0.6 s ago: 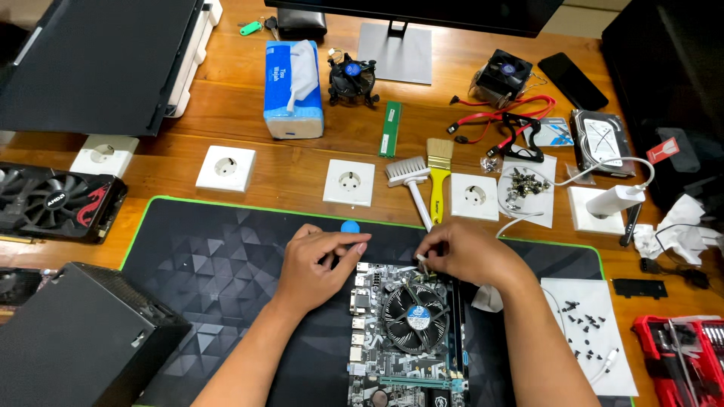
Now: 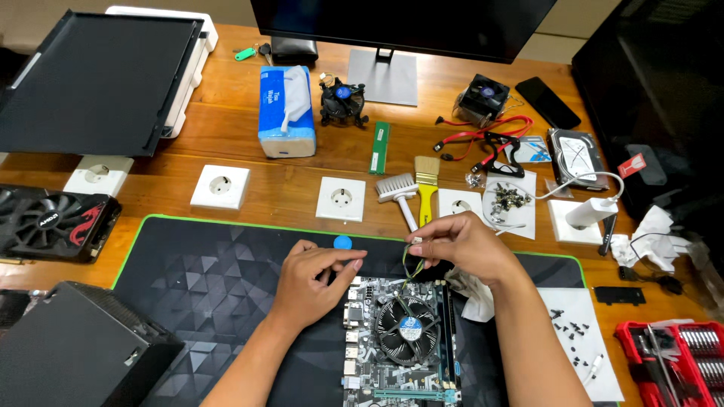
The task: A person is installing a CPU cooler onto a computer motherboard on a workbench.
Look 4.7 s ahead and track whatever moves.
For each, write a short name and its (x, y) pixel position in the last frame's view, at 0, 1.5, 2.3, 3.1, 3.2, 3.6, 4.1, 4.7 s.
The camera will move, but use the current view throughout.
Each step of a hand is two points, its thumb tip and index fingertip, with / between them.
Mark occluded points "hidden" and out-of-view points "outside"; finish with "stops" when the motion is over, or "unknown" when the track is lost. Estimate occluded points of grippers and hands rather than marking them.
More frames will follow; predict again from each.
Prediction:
CPU fan cable with white connector: (412, 258) (395, 270) (387, 261) (379, 270) (379, 270) (380, 271) (381, 272) (383, 260)
left hand: (358, 262)/(364, 254) (389, 291)/(386, 282) (369, 278)/(373, 268) (355, 276)/(359, 268) (356, 277)/(359, 270) (361, 284)/(362, 280) (362, 286)/(364, 283) (364, 285)/(369, 278)
right hand: (414, 256)/(411, 240) (394, 275)/(387, 267) (390, 268)/(385, 254) (377, 282)/(371, 273) (379, 282)/(372, 274) (379, 281)/(372, 275) (380, 282)/(373, 275) (388, 271)/(378, 251)

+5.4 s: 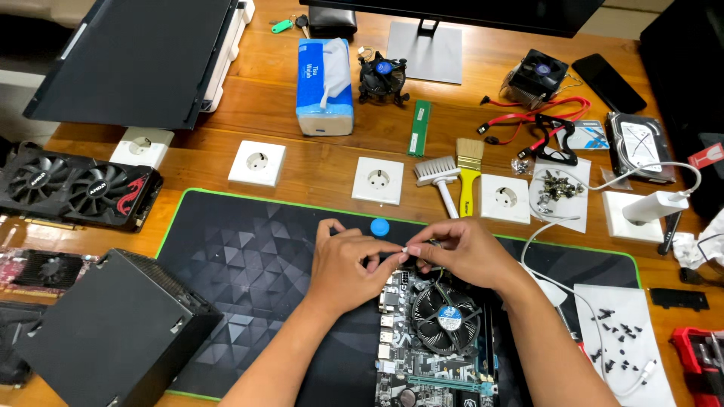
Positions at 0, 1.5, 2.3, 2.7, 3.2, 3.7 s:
left hand: (404, 258)/(402, 254) (406, 263)/(407, 266) (401, 276)/(402, 275) (400, 272)/(401, 271) (402, 277)/(400, 278) (401, 273)/(401, 271)
right hand: (414, 253)/(409, 247) (417, 263)/(411, 261) (418, 269)/(410, 257) (414, 273)/(409, 256) (413, 273)/(410, 259) (414, 273)/(415, 261)

